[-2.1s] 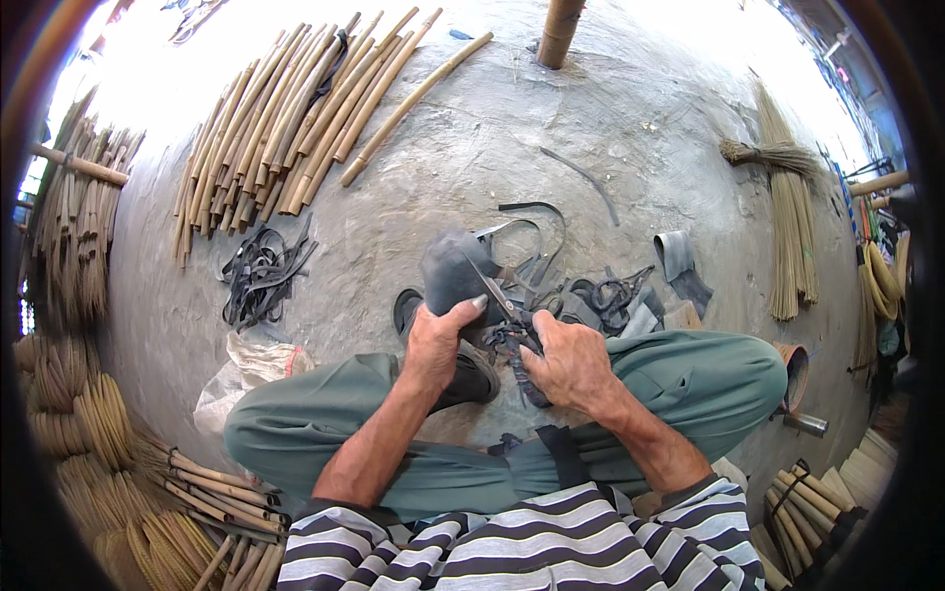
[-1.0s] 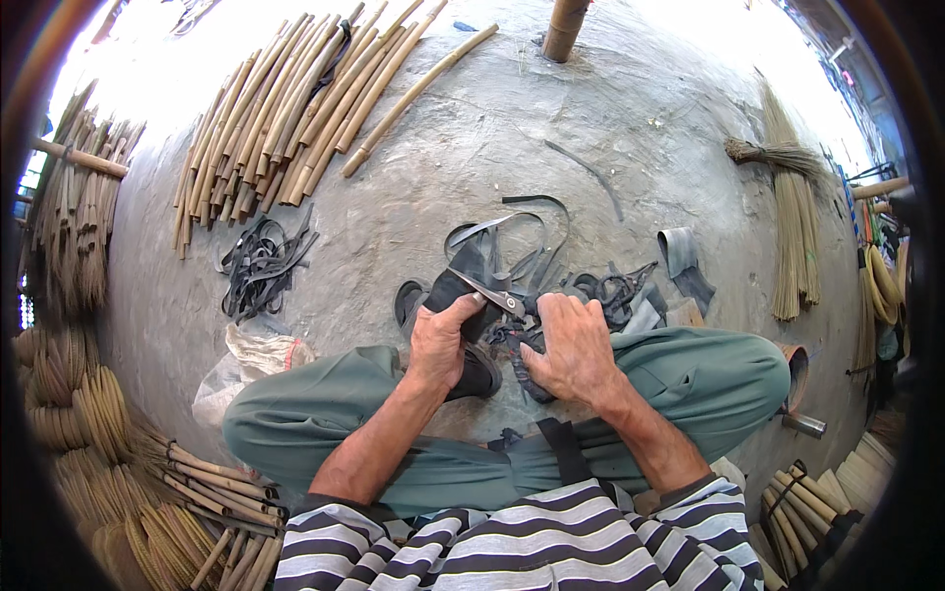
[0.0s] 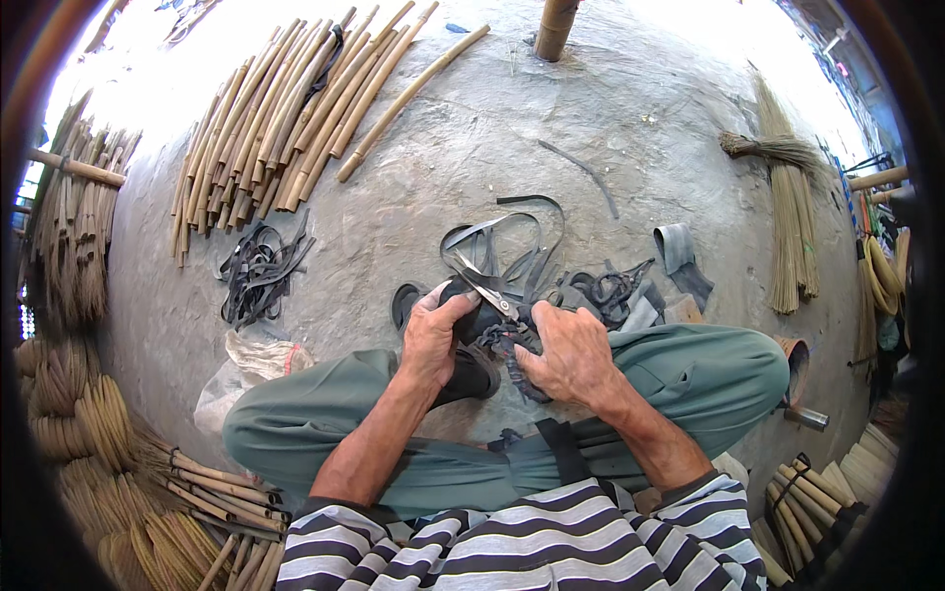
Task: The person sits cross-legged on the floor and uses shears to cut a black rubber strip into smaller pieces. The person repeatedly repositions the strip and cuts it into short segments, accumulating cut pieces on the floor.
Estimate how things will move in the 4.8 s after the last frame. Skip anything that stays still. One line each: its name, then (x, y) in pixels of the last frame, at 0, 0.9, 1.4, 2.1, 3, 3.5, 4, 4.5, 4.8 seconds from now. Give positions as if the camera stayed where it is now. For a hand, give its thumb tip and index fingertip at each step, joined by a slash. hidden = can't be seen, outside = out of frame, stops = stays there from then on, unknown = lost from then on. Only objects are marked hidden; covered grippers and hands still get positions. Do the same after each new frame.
metal shears with wrapped handles: (515, 315) (508, 308) (551, 275) (560, 263) (508, 311) stops
wide black rubber strip: (465, 304) (471, 302) (514, 344) (527, 335) (405, 254) (434, 264) (446, 270) (443, 271) (453, 275)
left hand: (473, 295)/(480, 282) (482, 302)/(495, 295) (515, 337)/(523, 325) (538, 355)/(543, 348) (408, 256)/(412, 247) (436, 270)/(440, 261) (451, 281)/(455, 273) (449, 284)/(453, 275) (460, 291)/(459, 280)
right hand: (516, 351)/(542, 329) (516, 342)/(528, 317) (539, 302)/(558, 290) (540, 306)/(549, 292) (517, 346)/(532, 328) (511, 352)/(533, 335) (512, 352)/(533, 320) (512, 355)/(541, 334) (513, 350)/(539, 324)

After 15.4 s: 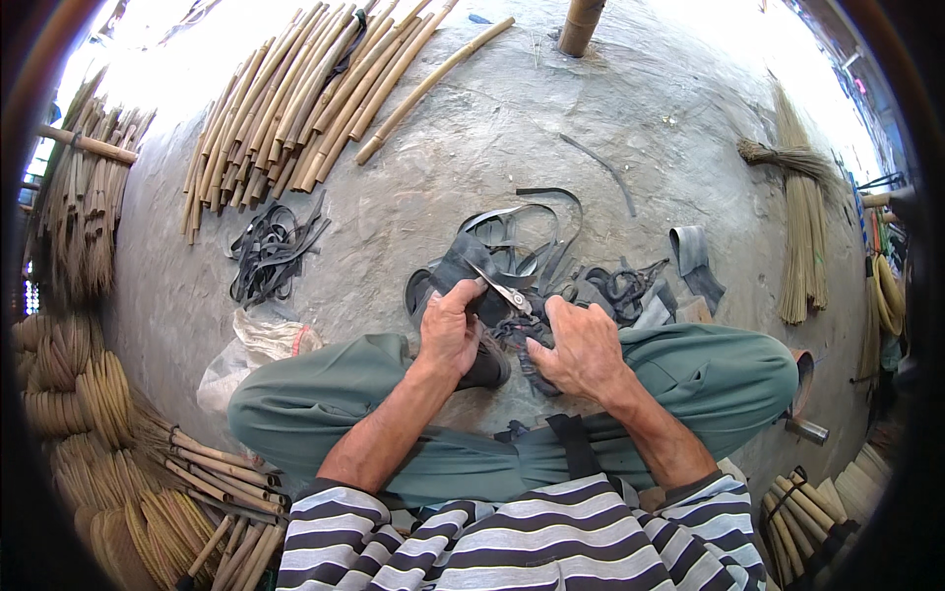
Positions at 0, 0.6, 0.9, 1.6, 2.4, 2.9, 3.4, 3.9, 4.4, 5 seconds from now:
metal shears with wrapped handles: (527, 309) (530, 307) (528, 307) (527, 310) (530, 303) (530, 307) (528, 293) (595, 253) (577, 260) (580, 259)
wide black rubber strip: (464, 273) (474, 285) (477, 285) (475, 291) (477, 292) (481, 289) (488, 289) (555, 322) (528, 297) (541, 316)
left hand: (479, 282)/(479, 271) (486, 286)/(492, 269) (477, 278)/(481, 265) (480, 278)/(484, 268) (491, 283)/(494, 277) (492, 290)/(498, 280) (501, 287)/(510, 283) (551, 354)/(556, 341) (520, 316)/(525, 320) (542, 352)/(547, 342)
right hand: (530, 346)/(554, 322) (530, 340)/(555, 316) (529, 342)/(554, 319) (530, 346)/(557, 330) (532, 336)/(555, 320) (532, 339)/(555, 324) (533, 334)/(548, 305) (566, 292)/(578, 285) (553, 290)/(563, 286) (555, 292)/(565, 284)

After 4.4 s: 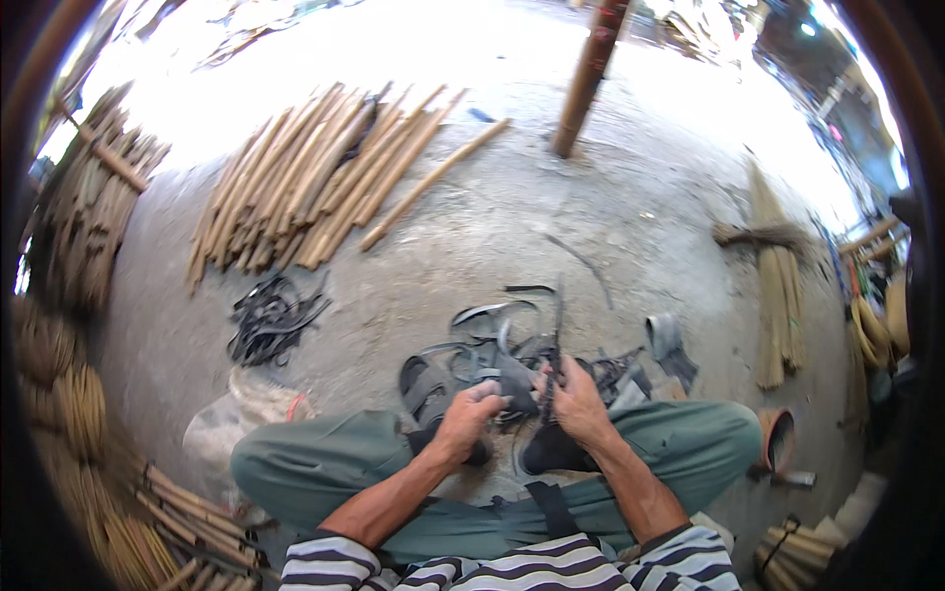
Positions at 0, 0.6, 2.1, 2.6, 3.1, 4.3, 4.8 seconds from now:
metal shears with wrapped handles: (557, 352) (559, 351) (506, 392) stops
wide black rubber strip: (512, 384) (523, 400) (453, 346) (455, 346) (454, 348) (459, 349) (465, 356)
left hand: (505, 400)/(509, 404) (524, 431)/(529, 423) (455, 349)/(459, 338) (459, 355)/(464, 344) (460, 357)/(464, 347) (464, 361)/(468, 351) (468, 367)/(471, 357)
right hand: (535, 378)/(543, 374) (536, 379)/(545, 373) (512, 423)/(530, 402) (513, 422)/(538, 403) stops

